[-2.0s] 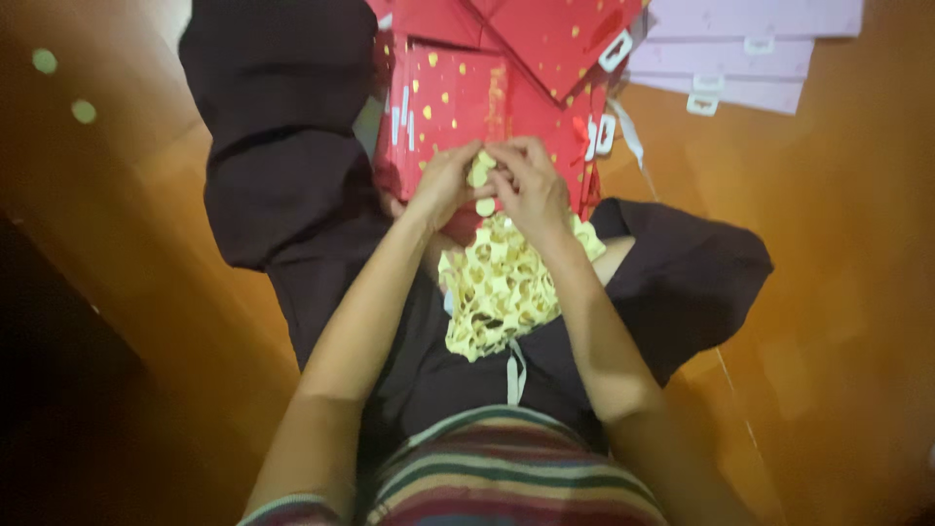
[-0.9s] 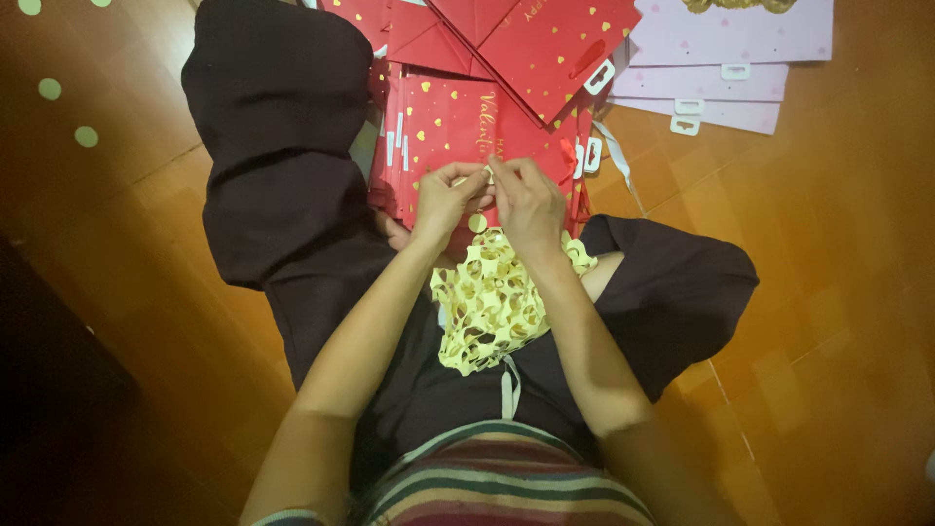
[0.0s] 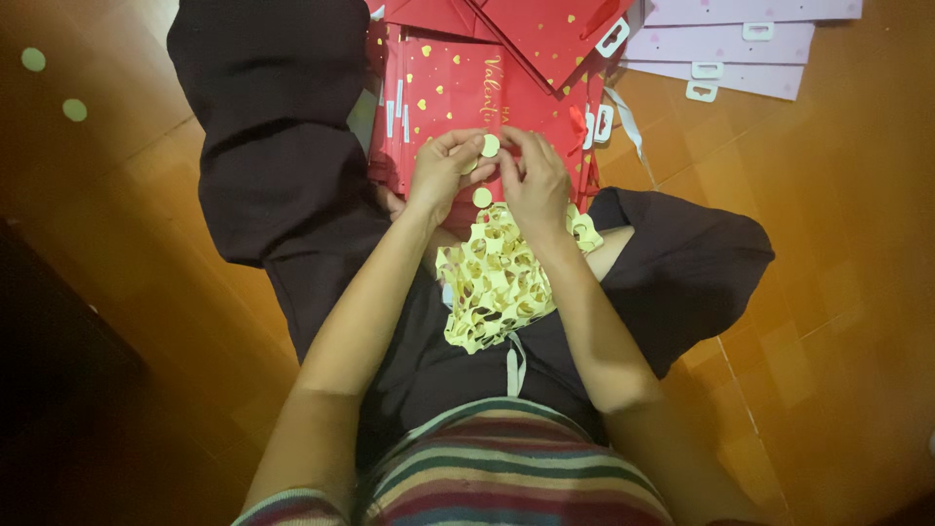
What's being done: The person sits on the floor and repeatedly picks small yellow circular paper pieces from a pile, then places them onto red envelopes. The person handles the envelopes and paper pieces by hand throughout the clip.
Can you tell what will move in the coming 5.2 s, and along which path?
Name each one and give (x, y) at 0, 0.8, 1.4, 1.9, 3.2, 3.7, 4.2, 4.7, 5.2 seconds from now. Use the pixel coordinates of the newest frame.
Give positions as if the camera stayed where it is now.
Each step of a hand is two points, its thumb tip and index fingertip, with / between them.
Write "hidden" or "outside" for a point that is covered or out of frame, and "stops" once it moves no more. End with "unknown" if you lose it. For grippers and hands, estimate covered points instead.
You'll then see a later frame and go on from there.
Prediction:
small yellow paper circle: (469, 167) (468, 164) (465, 156) (474, 130) (484, 158) (495, 154) (480, 164) (481, 127) (472, 127)
small yellow paper circle: (489, 145) (500, 142) (502, 168) (493, 192) stops
left hand: (477, 137)/(485, 136) (474, 130)/(490, 138) (462, 124)/(483, 125) (476, 140)/(482, 117) (484, 142)/(494, 135) (490, 147)/(495, 147) (485, 140)/(493, 150) (468, 122)/(475, 131) (462, 119)/(466, 133)
right hand: (502, 152)/(506, 132) (512, 141)/(512, 125) (510, 156)/(505, 151) (505, 147)/(503, 136) (501, 155)/(500, 141) (505, 155)/(502, 135) (503, 158)/(507, 145) (519, 161)/(526, 148) (494, 197)/(507, 143)

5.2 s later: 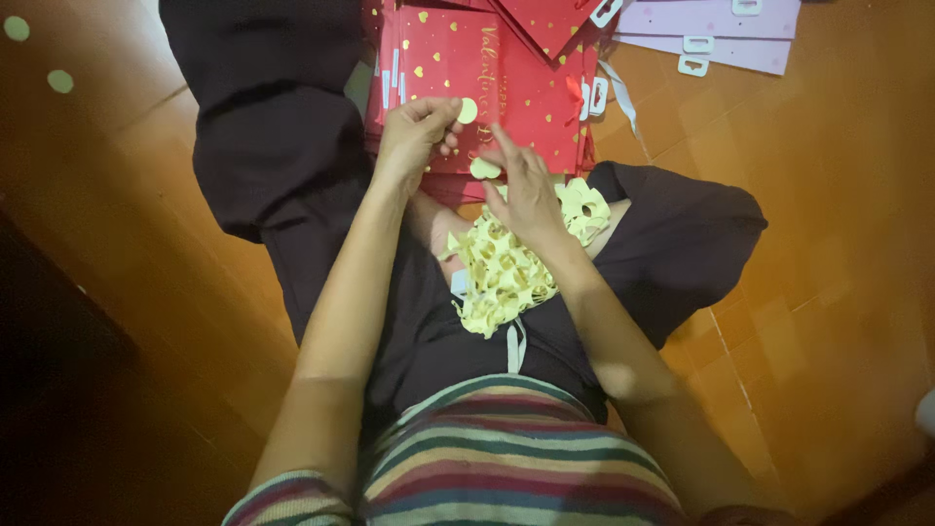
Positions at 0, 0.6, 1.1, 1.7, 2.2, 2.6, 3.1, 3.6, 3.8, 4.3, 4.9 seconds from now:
red Valentine gift bag with gold hearts: (491, 91) (490, 91) (529, 110) (516, 162) (553, 113) (552, 80) (534, 84) (536, 89) (537, 90) (535, 98) (538, 103)
small yellow paper circle: (466, 110) (440, 88) (404, 68) (421, 75) (440, 86) (436, 91) (480, 120) (482, 122) (496, 133) (520, 141) (518, 145)
left hand: (456, 101)/(460, 116) (426, 82)/(432, 94) (386, 66)/(395, 76) (406, 76)/(414, 82) (424, 82)/(431, 92) (423, 85)/(431, 98) (472, 110)/(473, 120) (475, 114)/(475, 124) (490, 123)/(490, 128) (514, 132)/(509, 138) (514, 135)/(507, 143)
right hand: (490, 183)/(503, 126) (479, 176)/(494, 107) (551, 145)/(561, 120) (475, 237)/(487, 135) (524, 157)/(508, 106) (508, 57)/outside (549, 111)/(542, 89) (552, 114)/(541, 99) (554, 113)/(540, 100) (542, 110)/(542, 104) (545, 103)/(562, 104)

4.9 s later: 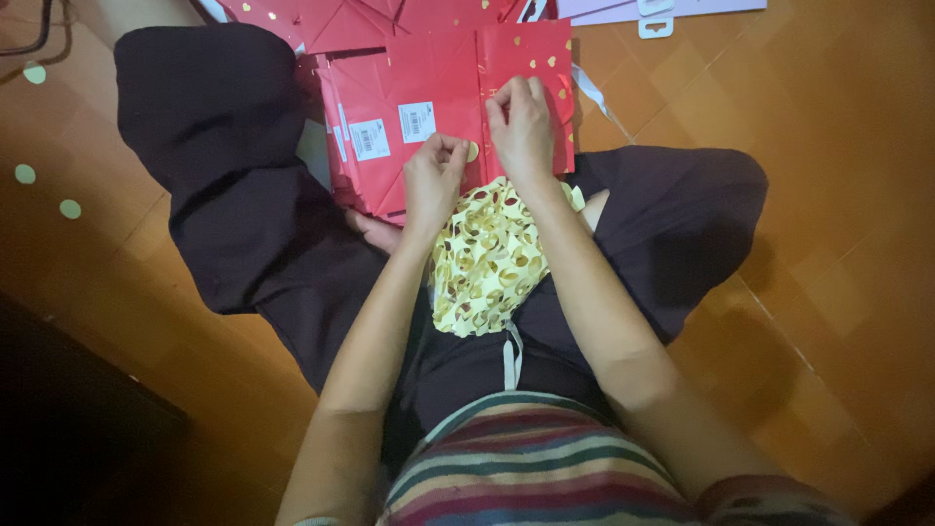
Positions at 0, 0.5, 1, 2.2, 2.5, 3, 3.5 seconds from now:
red Valentine gift bag with gold hearts: (481, 105) (482, 104) (478, 104) (457, 43) stops
small yellow paper circle: (472, 150) (471, 149) (476, 169) (432, 154) (432, 163) (446, 150) (443, 157)
left hand: (464, 142)/(462, 151) (461, 145)/(463, 145) (469, 161)/(471, 165) (423, 148)/(431, 136) (422, 145)/(437, 137) (434, 149)/(443, 148) (437, 151)/(440, 154)
right hand: (488, 103)/(504, 100) (525, 99)/(534, 89) (556, 106)/(569, 86) (449, 149)/(432, 134) (445, 152)/(437, 139) (451, 146)/(447, 128) (452, 163)/(438, 140)

